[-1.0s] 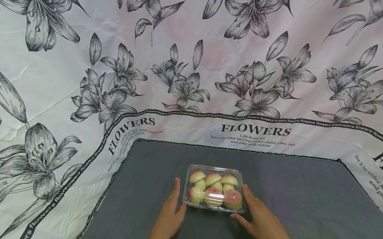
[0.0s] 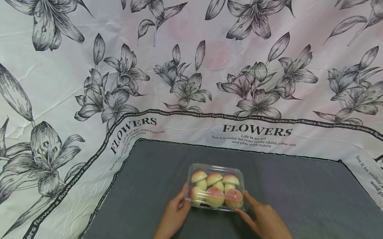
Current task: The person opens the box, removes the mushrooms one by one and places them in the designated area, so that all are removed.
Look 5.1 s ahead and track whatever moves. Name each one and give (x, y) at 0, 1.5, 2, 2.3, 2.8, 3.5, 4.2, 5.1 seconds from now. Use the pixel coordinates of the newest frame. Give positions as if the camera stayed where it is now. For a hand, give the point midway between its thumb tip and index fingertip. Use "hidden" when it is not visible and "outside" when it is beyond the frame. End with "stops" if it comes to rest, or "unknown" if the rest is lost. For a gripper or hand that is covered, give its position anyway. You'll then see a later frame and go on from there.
right hand: (241, 200) (239, 205) (242, 200) (243, 199) (245, 198) (249, 168) (249, 147) (246, 142)

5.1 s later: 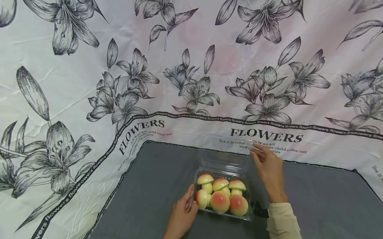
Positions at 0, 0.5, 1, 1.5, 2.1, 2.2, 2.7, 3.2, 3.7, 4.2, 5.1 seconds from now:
right hand: (254, 147) (252, 152) (251, 157) (250, 162) (250, 164) (249, 165) (248, 166) (251, 165) (245, 170) (238, 181) (239, 185)

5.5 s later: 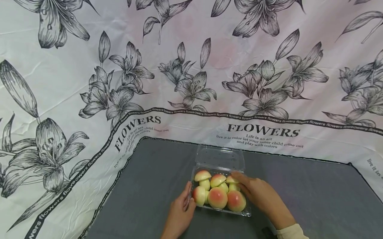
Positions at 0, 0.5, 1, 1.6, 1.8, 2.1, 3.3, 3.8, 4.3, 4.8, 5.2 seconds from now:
red-capped yellow toy mushroom: (233, 183) (235, 180) (237, 176) (249, 173) (254, 172) (259, 172) (262, 175) (261, 177) stops
right hand: (236, 179) (238, 176) (242, 171) (256, 166) (262, 165) (266, 164) (264, 167) (262, 170) stops

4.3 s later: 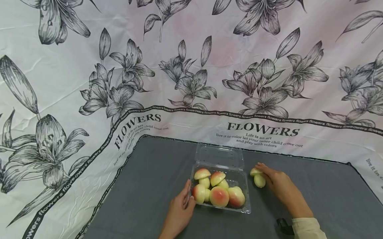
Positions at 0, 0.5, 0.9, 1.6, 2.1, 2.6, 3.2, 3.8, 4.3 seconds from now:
right hand: (260, 170) (260, 171) (262, 171) (256, 164) (242, 161) (225, 171) (220, 177) stops

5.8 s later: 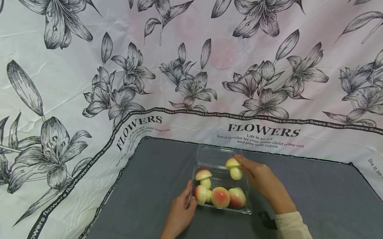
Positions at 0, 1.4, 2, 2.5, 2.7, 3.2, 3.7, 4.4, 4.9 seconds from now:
red-capped yellow toy mushroom: (234, 169) (276, 169) (284, 174) (284, 178) stops
right hand: (240, 162) (284, 162) (291, 166) (290, 170) (288, 171) (287, 172) (286, 172) (287, 174) (285, 169)

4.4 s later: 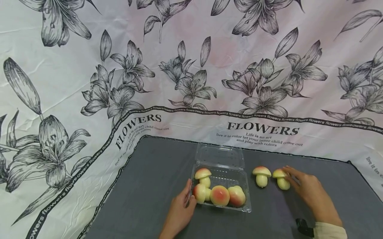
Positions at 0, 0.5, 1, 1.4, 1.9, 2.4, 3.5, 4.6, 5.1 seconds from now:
right hand: (286, 172) (285, 167) (271, 159) (260, 157) (235, 160) (215, 167) (202, 175) (204, 173) (205, 171)

